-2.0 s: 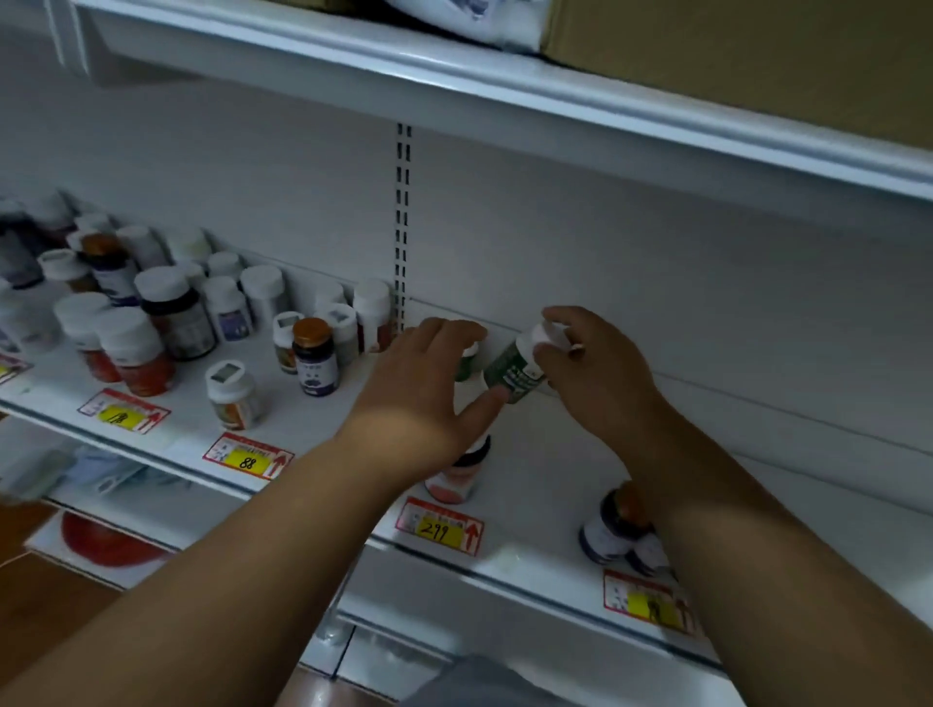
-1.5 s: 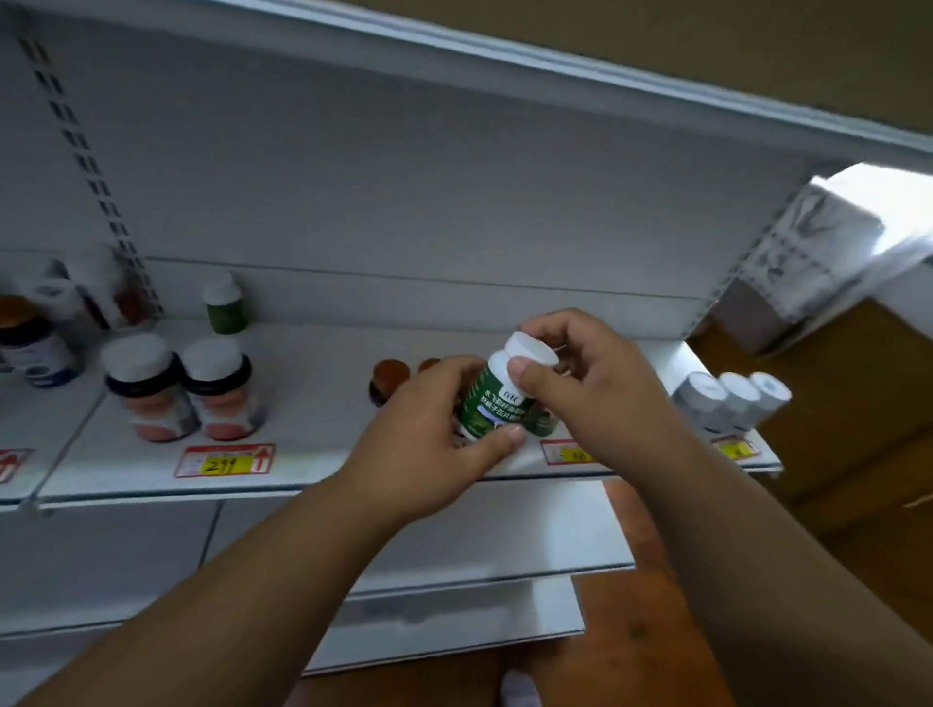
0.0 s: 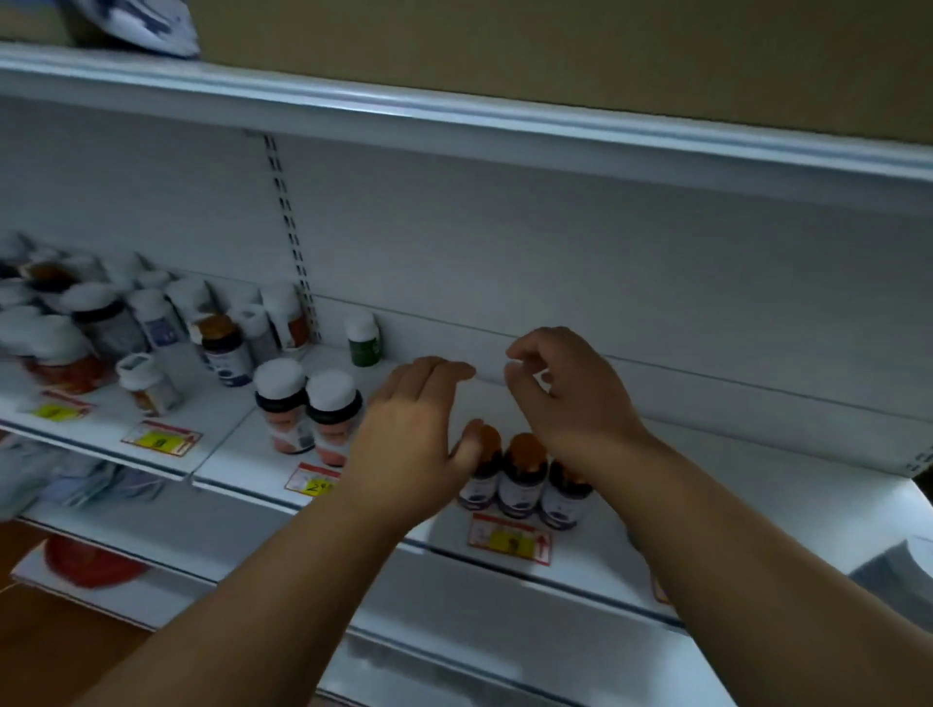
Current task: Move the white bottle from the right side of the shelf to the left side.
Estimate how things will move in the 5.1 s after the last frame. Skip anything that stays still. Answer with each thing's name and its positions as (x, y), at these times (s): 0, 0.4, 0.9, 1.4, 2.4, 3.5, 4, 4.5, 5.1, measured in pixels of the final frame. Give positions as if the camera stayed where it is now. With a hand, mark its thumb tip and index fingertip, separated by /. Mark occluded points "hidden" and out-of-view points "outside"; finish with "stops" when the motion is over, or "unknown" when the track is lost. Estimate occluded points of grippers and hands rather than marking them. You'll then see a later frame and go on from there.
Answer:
green-label bottle with white cap: (363, 340) (363, 340) (354, 346) (401, 339) (749, 540) hidden hidden hidden (707, 532)
brown bottle with orange cap and purple label: (223, 350) (223, 350) (223, 350) (223, 350) (223, 350) (223, 350) (209, 361) (139, 340) (295, 445)
left hand: (473, 426)/(466, 376) (292, 353)/(288, 310) (261, 354)/(266, 316) (409, 364)/(417, 325) (722, 547)/(706, 489) outside (64, 365)/(67, 339) (68, 360)/(118, 302) (225, 496)/(294, 428)
right hand: (508, 366)/(505, 359) (336, 322)/(349, 301) (352, 345)/(363, 318) (396, 291)/(431, 309) (749, 529)/(750, 492) outside/(1, 386) (180, 339)/(197, 321) (108, 289)/(114, 282) (264, 409)/(275, 391)

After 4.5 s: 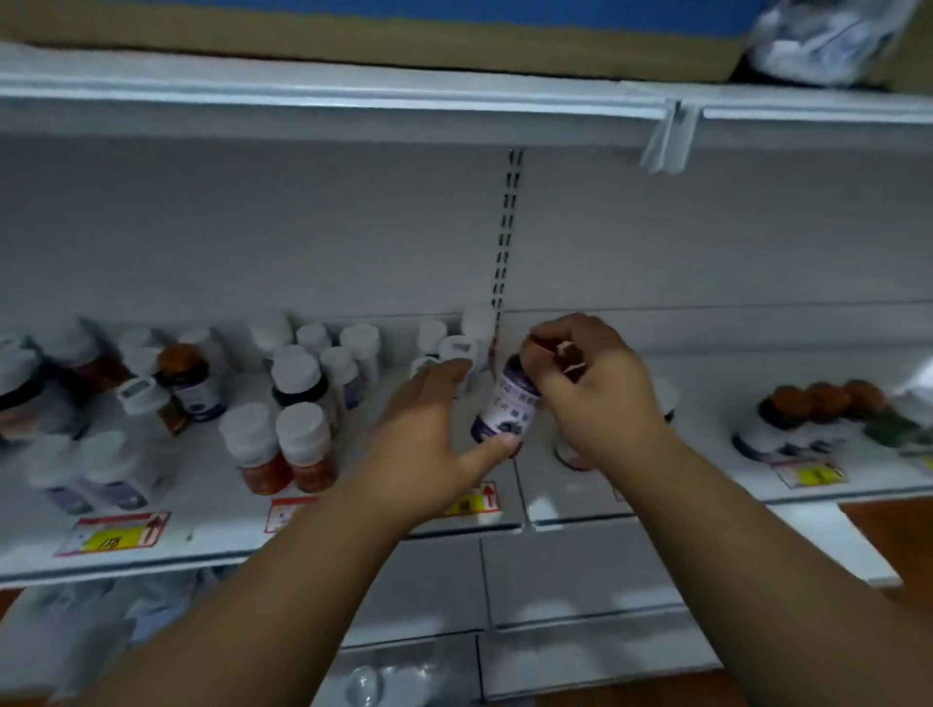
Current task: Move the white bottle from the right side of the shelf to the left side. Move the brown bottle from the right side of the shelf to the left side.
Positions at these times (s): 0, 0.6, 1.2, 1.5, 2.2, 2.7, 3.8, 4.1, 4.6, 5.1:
brown bottle with orange cap and purple label: (512, 399) (804, 447) (790, 364) (765, 380) (764, 387) stops
small white bottle with orange label: (424, 369) (424, 369) (424, 369) (424, 369) (424, 369) (434, 372) (458, 445) stops
wide white bottle with pale label: (458, 357) (458, 357) (458, 357) (458, 357) (458, 357) (458, 357) (458, 357) (456, 366) (457, 350) (517, 350)
left hand: (513, 439)/(472, 364) (835, 507)/(774, 434) (804, 428)/(813, 403) (803, 431)/(813, 406) (720, 373)/(714, 355) (442, 398)/(436, 372) (442, 452)/(427, 409) (446, 417)/(428, 378) (443, 397)/(411, 352) (485, 354)/(512, 376)
right hand: (526, 350)/(526, 341) (855, 418)/(877, 397) (805, 358)/(816, 345) (780, 379)/(785, 373) (726, 326)/(712, 326) (442, 364)/(435, 345) (439, 400)/(444, 375) (452, 372)/(459, 347) (450, 341)/(466, 316) (524, 301)/(512, 301)

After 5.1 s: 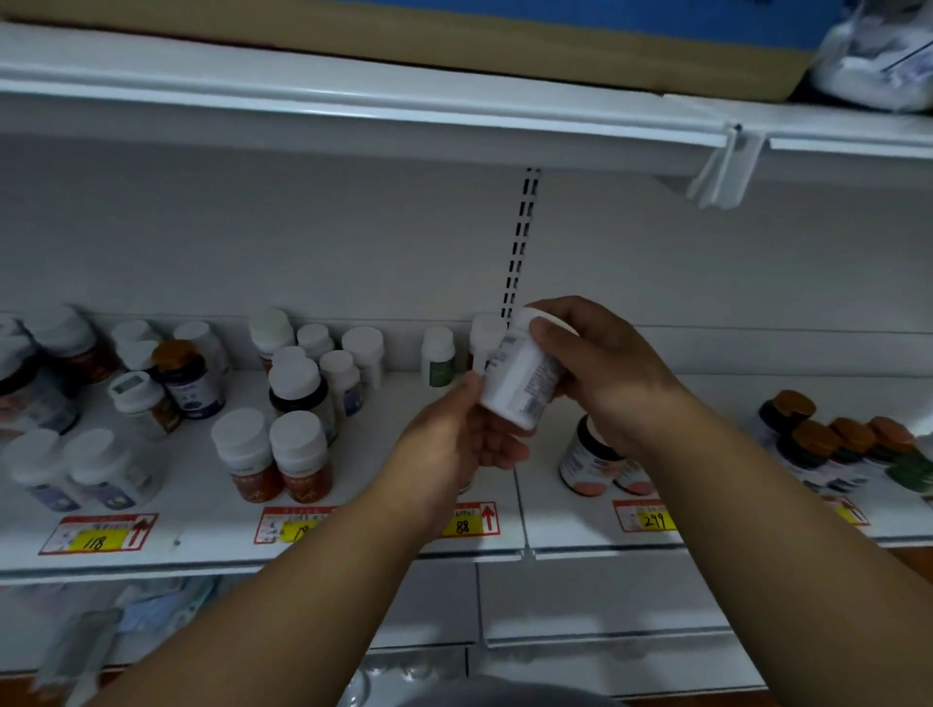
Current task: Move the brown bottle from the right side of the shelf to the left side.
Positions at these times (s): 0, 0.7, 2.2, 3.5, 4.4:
wide white bottle with pale label: (523, 370) (594, 499) outside hidden hidden
left hand: (489, 376)/(517, 397) (596, 545)/(606, 534) outside outside (682, 506)/(668, 480)
right hand: (535, 322)/(521, 319) (602, 467)/(605, 460) outside outside (646, 387)/(641, 381)

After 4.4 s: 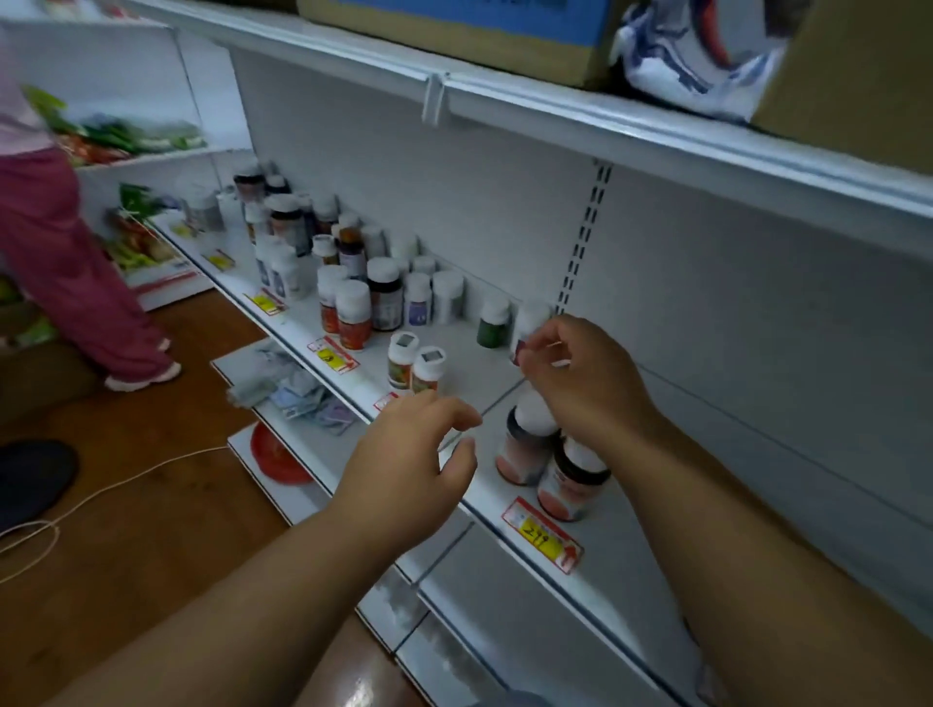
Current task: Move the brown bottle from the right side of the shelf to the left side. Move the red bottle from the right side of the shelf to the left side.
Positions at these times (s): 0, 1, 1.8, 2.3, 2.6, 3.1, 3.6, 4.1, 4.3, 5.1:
red-label bottle with white cap: (528, 331) (463, 308) (367, 304) (381, 315) (373, 325) stops
green-label bottle with white cap: (493, 322) (493, 322) (493, 322) (493, 322) (493, 322) (493, 322) (486, 321) (403, 290) (383, 356) outside
left hand: (469, 437)/(479, 418) (410, 301)/(429, 276) (312, 304)/(335, 278) (337, 307)/(366, 281) (339, 303)/(368, 276) (342, 301)/(365, 269) (374, 287)/(397, 272) (359, 276)/(402, 269) (334, 353)/(362, 350) outside
right hand: (525, 352)/(527, 348) (451, 245)/(452, 245) (345, 247)/(367, 247) (358, 286)/(390, 278) (355, 304)/(386, 291) (421, 273)/(432, 274) (477, 304)/(496, 297) (403, 240)/(424, 264) (385, 295)/(412, 334) outside

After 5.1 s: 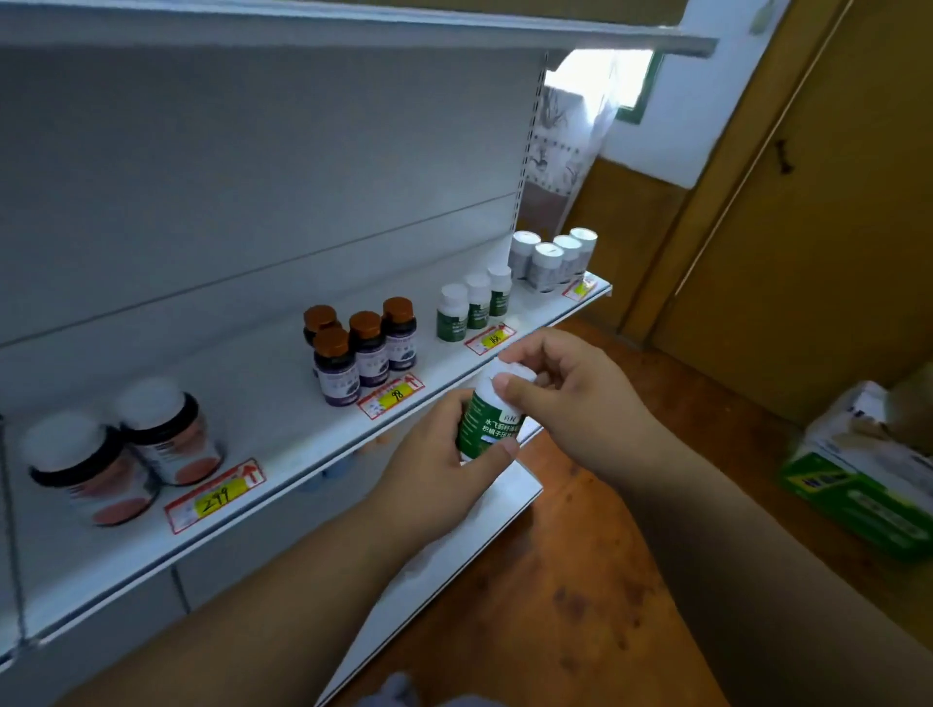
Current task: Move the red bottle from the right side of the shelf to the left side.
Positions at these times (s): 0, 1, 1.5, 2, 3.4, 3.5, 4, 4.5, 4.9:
green-label bottle with white cap: (493, 413) (434, 272) (437, 281) (437, 281) hidden hidden hidden hidden hidden
left hand: (514, 439)/(502, 401) (466, 313)/(463, 291) (470, 310)/(463, 285) (322, 386)/(317, 367) outside outside outside unknown
right hand: (495, 376)/(502, 364) (431, 268)/(429, 257) (431, 253)/(429, 258) (291, 298)/(294, 305) outside outside outside unknown

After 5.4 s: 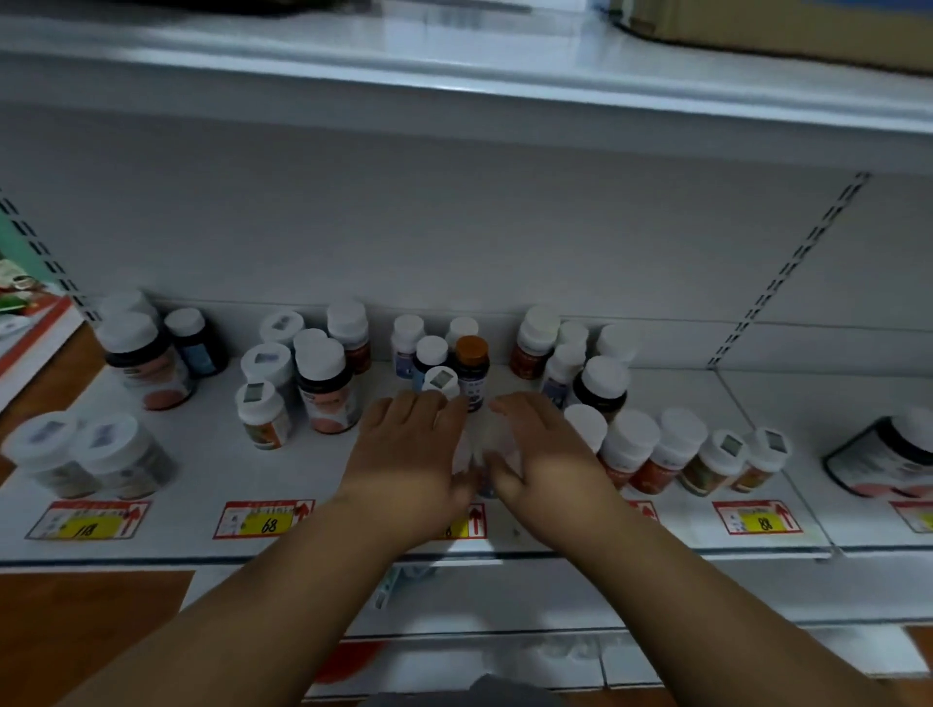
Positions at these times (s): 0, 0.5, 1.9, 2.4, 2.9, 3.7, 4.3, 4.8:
white bottle with blue label: (561, 373) (560, 376) (413, 407) stops
small white bottle with orange label: (440, 385) (440, 385) hidden (442, 394) (461, 369) (795, 375) (793, 450) (791, 454)
left hand: (476, 467)/(452, 411) (581, 394)/(558, 352) (396, 486)/(414, 448) (405, 472)/(420, 433) (418, 438)/(414, 395) (757, 450)/(746, 408) (728, 456)/(735, 423) (798, 470)/(776, 399)
right hand: (493, 456)/(493, 406) (557, 358)/(572, 355) (425, 377)/(413, 373) (446, 386)/(430, 368) (460, 345)/(475, 338) (817, 345)/(810, 320) (797, 442)/(779, 402) (796, 467)/(775, 413)

